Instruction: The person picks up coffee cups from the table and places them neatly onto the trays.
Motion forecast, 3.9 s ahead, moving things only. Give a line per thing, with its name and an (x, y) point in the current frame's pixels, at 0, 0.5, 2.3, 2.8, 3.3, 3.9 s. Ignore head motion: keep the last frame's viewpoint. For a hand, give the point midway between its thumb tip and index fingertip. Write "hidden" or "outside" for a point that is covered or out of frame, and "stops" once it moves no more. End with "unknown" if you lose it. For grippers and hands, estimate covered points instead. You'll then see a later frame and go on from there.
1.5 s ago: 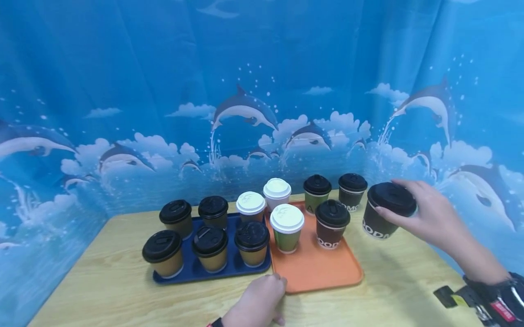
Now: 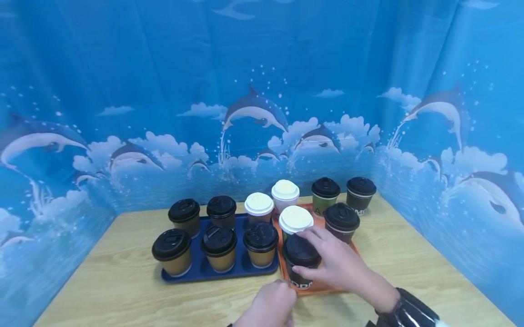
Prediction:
dark brown lettered coffee cup with black lid: (360, 195) (360, 195) (358, 195) (363, 198) (373, 205) (392, 223)
right hand: (294, 250) (296, 253) (358, 185) (362, 187) (373, 194) (390, 217)

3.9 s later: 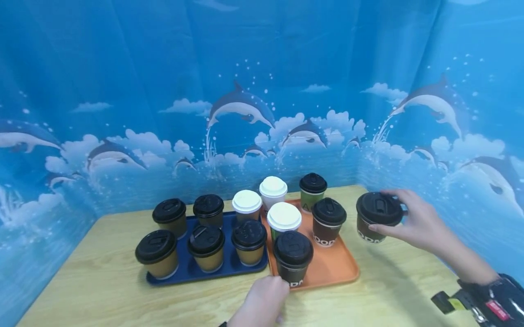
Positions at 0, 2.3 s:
dark brown lettered coffee cup with black lid: (377, 217) (343, 250)
right hand: (375, 211) (338, 241)

